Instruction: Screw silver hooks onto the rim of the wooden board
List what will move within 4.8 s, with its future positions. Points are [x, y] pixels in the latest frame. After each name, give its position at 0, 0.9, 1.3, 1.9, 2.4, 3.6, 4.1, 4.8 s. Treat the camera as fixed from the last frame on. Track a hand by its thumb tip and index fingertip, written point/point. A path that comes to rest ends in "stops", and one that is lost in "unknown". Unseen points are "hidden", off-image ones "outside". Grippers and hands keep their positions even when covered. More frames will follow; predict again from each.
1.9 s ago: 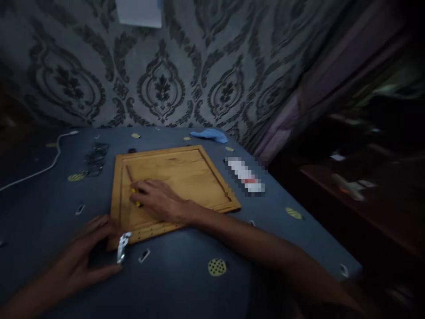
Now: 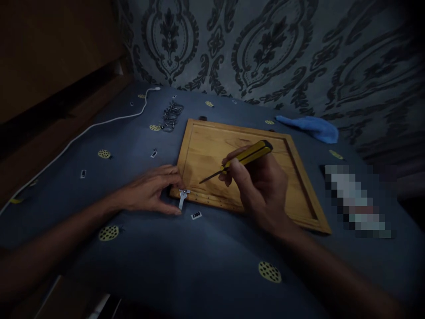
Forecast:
yellow and black screwdriver: [238, 161] [223, 174] [214, 172] [208, 168] [212, 165] [212, 164] [209, 167] [200, 168]
right hand: [226, 160]/[226, 162] [213, 177]/[212, 175] [197, 176]/[206, 178] [189, 174]/[198, 171] [194, 170]/[208, 172] [194, 169]/[209, 171] [189, 172]/[205, 174] [179, 178]/[192, 175]

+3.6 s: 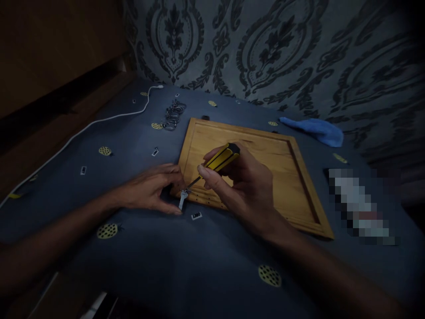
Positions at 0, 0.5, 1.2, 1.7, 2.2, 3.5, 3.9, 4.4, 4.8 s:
yellow and black screwdriver: [215, 164] [212, 167] [203, 167] [202, 165] [200, 165] [202, 163] [201, 166] [197, 170] [208, 165]
right hand: [196, 168]/[212, 171] [192, 171]/[208, 174] [182, 176]/[195, 175] [188, 177]/[194, 177] [188, 177]/[189, 177] [187, 175]/[189, 169] [184, 182]/[200, 176] [183, 183]/[190, 178] [190, 176]/[205, 176]

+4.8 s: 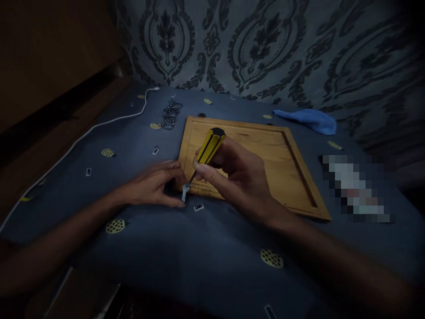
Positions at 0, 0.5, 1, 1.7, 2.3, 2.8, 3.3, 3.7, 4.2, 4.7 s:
yellow and black screwdriver: [205, 154] [202, 155] [196, 161] [198, 162] [202, 163] [217, 149] [211, 152] [209, 153] [209, 154] [208, 157]
right hand: [189, 165]/[204, 166] [188, 165]/[200, 166] [183, 171]/[188, 173] [184, 175]/[191, 173] [186, 174]/[195, 170] [197, 156]/[205, 155] [194, 156]/[202, 157] [197, 157]/[204, 159] [195, 160]/[200, 162] [193, 162]/[202, 167]

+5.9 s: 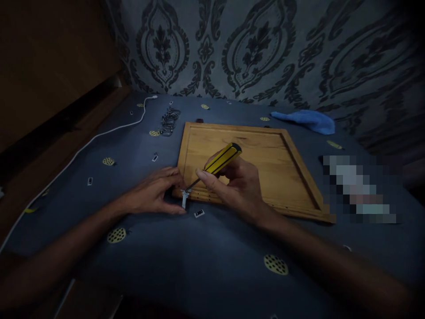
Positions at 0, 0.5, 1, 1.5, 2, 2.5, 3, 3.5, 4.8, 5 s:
yellow and black screwdriver: [215, 166] [212, 167] [191, 164] [194, 160] [192, 169] [195, 170] [195, 170] [198, 171] [189, 155] [189, 155]
left hand: [188, 211]/[180, 195] [188, 211]/[182, 195] [188, 211]/[185, 192] [187, 211]/[183, 193] [188, 211]/[184, 193] [188, 211]/[186, 193] [187, 208]/[186, 190] [191, 170]/[195, 169] [200, 157]/[195, 155] [200, 158]/[196, 157]
right hand: [191, 170]/[204, 173] [194, 173]/[201, 176] [175, 173]/[192, 179] [190, 168]/[195, 167] [198, 178]/[196, 179] [197, 209]/[187, 201] [198, 206]/[185, 200] stops

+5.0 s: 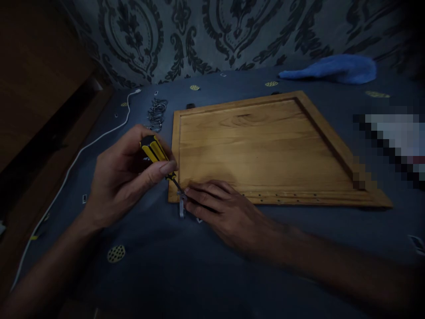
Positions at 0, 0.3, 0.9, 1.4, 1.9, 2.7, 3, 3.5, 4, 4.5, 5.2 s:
yellow and black screwdriver: [161, 160] [158, 164] [165, 165] [164, 163] [164, 167] [155, 163] [136, 164] [150, 169] [155, 171] [157, 167] [158, 168]
left hand: [176, 161]/[171, 160] [178, 169]/[173, 153] [183, 179]/[168, 141] [178, 177]/[174, 126] [183, 178]/[165, 142] [173, 169]/[175, 177] [150, 156]/[161, 162] [167, 166]/[170, 170] [181, 175]/[172, 175] [179, 178]/[170, 136] [177, 176]/[173, 133]

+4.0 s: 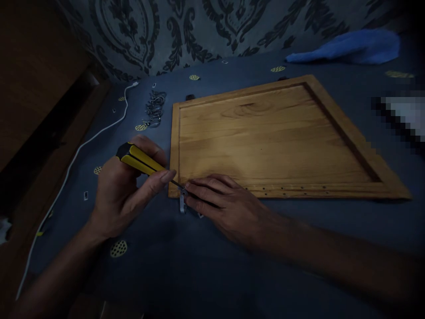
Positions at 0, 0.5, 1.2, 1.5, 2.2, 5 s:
left hand: [179, 169]/[169, 170] [177, 172]/[163, 127] [175, 170]/[166, 122] [171, 170]/[160, 118] [172, 168]/[164, 115] unknown

